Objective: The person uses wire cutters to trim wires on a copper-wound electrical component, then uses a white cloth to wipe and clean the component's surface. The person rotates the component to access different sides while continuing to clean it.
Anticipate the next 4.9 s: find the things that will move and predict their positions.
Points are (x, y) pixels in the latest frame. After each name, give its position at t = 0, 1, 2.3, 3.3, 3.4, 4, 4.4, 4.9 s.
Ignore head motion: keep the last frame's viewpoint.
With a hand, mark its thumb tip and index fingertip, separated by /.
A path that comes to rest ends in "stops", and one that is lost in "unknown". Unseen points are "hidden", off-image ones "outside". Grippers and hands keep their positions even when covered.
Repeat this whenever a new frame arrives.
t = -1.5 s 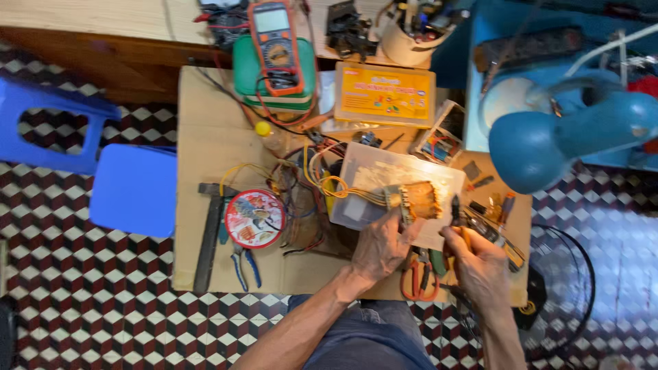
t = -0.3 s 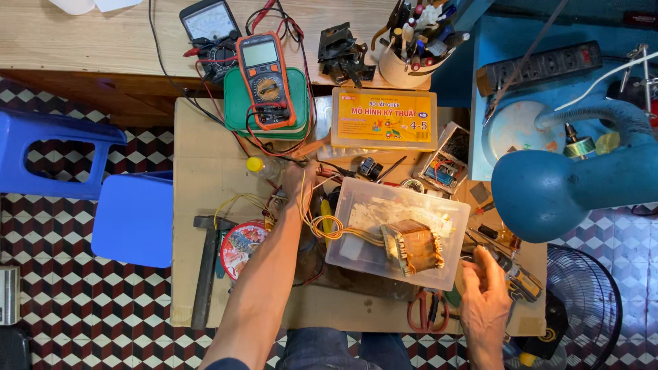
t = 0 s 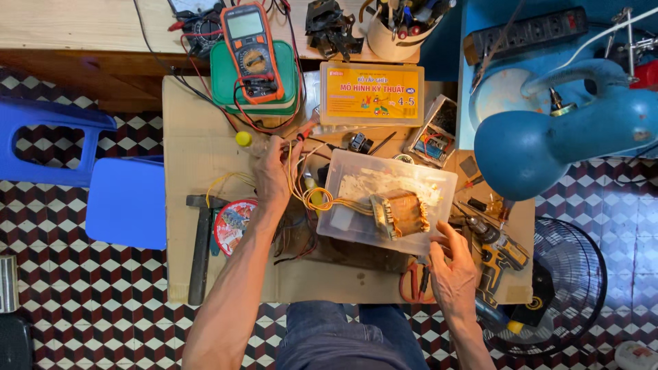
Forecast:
copper-wound transformer with yellow wires: (401, 214) (401, 214) (431, 197) (413, 195) (409, 194) (399, 191) (411, 194) (415, 197)
red-handled needle-nose pliers: hidden (413, 260) (453, 233) (421, 238) (417, 240) (399, 241) (416, 245) (432, 245)
left hand: (301, 146)/(290, 148) (381, 248)/(360, 225) (433, 220)/(412, 219) (411, 217)/(406, 208) (407, 217)/(406, 209) (401, 212)/(399, 205) (418, 215)/(412, 204) (421, 221)/(411, 205)
right hand: (435, 243)/(441, 224) (413, 277)/(398, 278) (457, 253)/(455, 224) (425, 251)/(410, 258) (422, 247)/(412, 262) (410, 242)/(404, 271) (436, 236)/(404, 256) (429, 256)/(420, 267)

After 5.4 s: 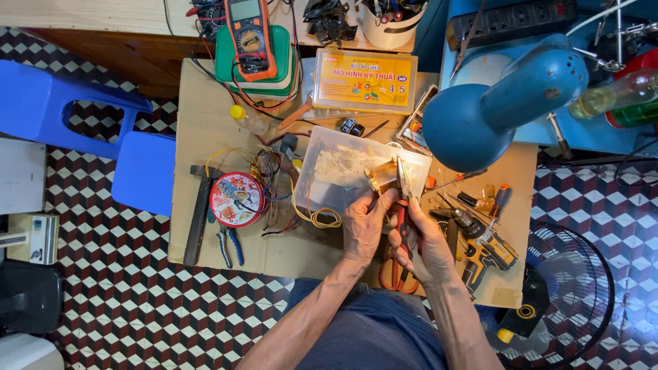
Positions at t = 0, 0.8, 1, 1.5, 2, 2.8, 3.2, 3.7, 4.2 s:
copper-wound transformer with yellow wires: (386, 178) (372, 195) (371, 193) (372, 187) (370, 187) (373, 186) (378, 185) (380, 181) (374, 189)
red-handled needle-nose pliers: (403, 206) (418, 219) (416, 222) (417, 221) (396, 199) (416, 204) (420, 216) (417, 227) (410, 234)
left hand: (392, 193)/(395, 193) (350, 189)/(361, 185) (352, 183)/(365, 185) (360, 181)/(360, 196) (355, 190)/(358, 193) (365, 198)/(359, 195) (377, 200)/(373, 189) (378, 199)/(375, 186) (373, 208)/(373, 195)
right hand: (418, 202)/(395, 222) (416, 231)/(421, 256) (415, 233)/(411, 248) (416, 239)/(408, 237) (395, 210)/(388, 218) (420, 215)/(408, 209) (425, 227)/(409, 227) (424, 241)/(408, 236) (418, 246)/(400, 242)

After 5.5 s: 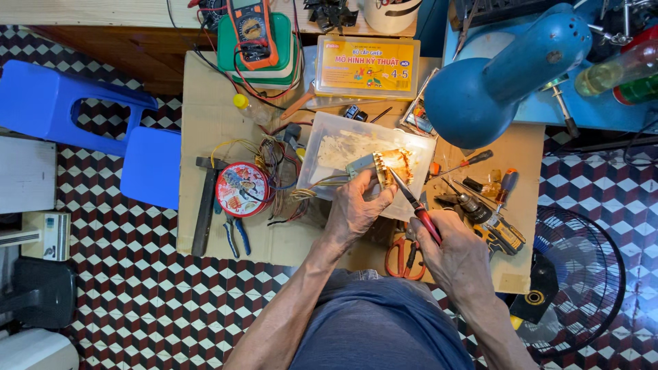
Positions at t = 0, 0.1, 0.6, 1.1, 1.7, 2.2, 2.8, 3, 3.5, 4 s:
red-handled needle-nose pliers: (417, 208) (422, 209) (428, 209) (420, 213) (403, 208) (427, 203) (416, 208) (419, 204) (417, 203) (393, 205)
left hand: (394, 188)/(388, 176) (395, 191)/(387, 181) (397, 193)/(385, 185) (395, 190)/(386, 182) (379, 183)/(380, 162) (392, 183)/(384, 171) (388, 180)/(382, 173) (390, 181)/(386, 166) (389, 180)/(387, 159) (372, 180)/(375, 157)
right hand: (417, 229)/(426, 227) (420, 227)/(433, 228) (422, 227)/(441, 233) (411, 224)/(410, 238) (398, 218)/(393, 232) (430, 220)/(440, 196) (419, 226)/(422, 197) (426, 224)/(426, 191) (410, 219)/(414, 215) (384, 210)/(381, 229)

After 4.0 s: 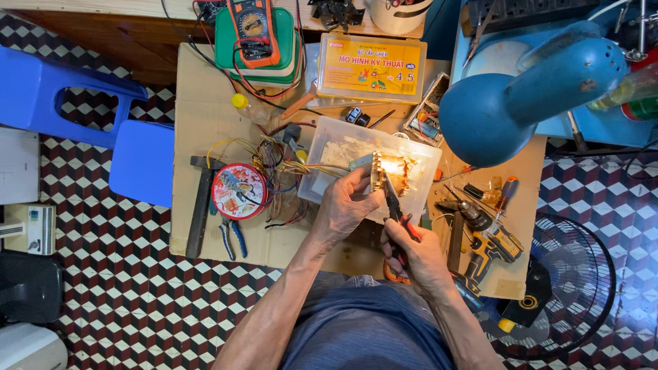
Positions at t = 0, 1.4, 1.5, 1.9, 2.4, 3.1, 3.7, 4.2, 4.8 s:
red-handled needle-nose pliers: (397, 215) (481, 183) stops
green-handled utility knife: hidden (437, 214) (445, 219) (450, 243) (418, 239) (408, 234) (399, 209) (392, 193) (391, 182)
left hand: (381, 193)/(383, 167) (395, 181)/(370, 168) (400, 188)/(371, 160) (392, 194)/(385, 157) (385, 195)/(382, 155) (396, 197)/(378, 166) (395, 190)/(373, 167) (382, 185)/(372, 172) (376, 175)/(377, 165)
right hand: (391, 223)/(387, 242) (431, 229)/(445, 209) (438, 229)/(450, 214) (457, 220)/(442, 204) (408, 204)/(414, 174) (392, 197)/(400, 172) (387, 193)/(409, 170) (383, 194)/(411, 160) (386, 185)/(398, 172)

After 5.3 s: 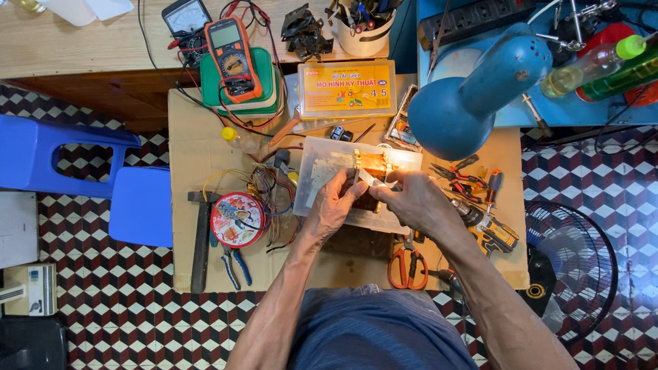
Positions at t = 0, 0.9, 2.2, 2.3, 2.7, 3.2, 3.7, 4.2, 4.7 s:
right hand: (374, 191)/(387, 184) (376, 192)/(387, 174) (376, 191)/(391, 168) (376, 192)/(389, 168) (375, 192)/(388, 170) (374, 192)/(385, 172) (377, 193)/(391, 168) (379, 194)/(390, 171) (377, 193)/(385, 171)

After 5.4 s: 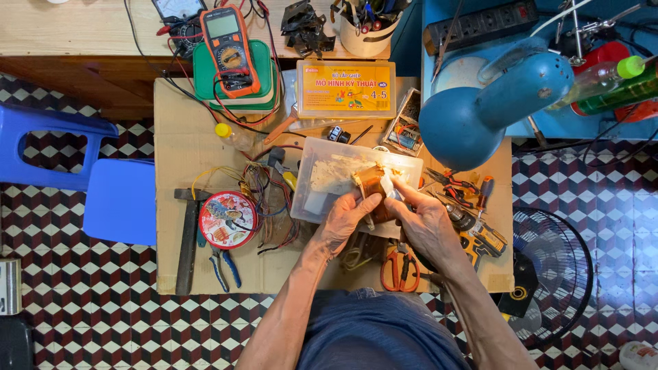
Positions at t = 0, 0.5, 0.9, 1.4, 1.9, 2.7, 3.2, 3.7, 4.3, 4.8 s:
copper-wound transformer with yellow wires: (374, 190) (377, 175) (381, 162) (393, 160) (398, 157) (387, 159) (389, 161) (388, 163) (384, 177) (374, 179)
green-handled utility knife: (393, 192) (429, 229) (402, 182) (411, 179) (414, 175) (416, 172) (419, 174) (416, 177) (398, 188) (392, 191)
left hand: (375, 196)/(383, 191) (382, 183)/(391, 181) (390, 186)/(390, 190) (400, 181)/(404, 187) (407, 177)/(411, 179) (395, 175)/(396, 177) (395, 174)/(397, 175) (393, 176)/(397, 176) (386, 180)/(390, 183) (380, 182)/(369, 189)
right hand: (385, 200)/(387, 177) (416, 185)/(411, 181) (398, 187)/(411, 160) (411, 185)/(417, 154) (415, 181)/(417, 152) (414, 176)/(415, 154) (415, 177)/(416, 152) (409, 182)/(410, 164) (400, 194)/(397, 180) (397, 197)/(394, 180)

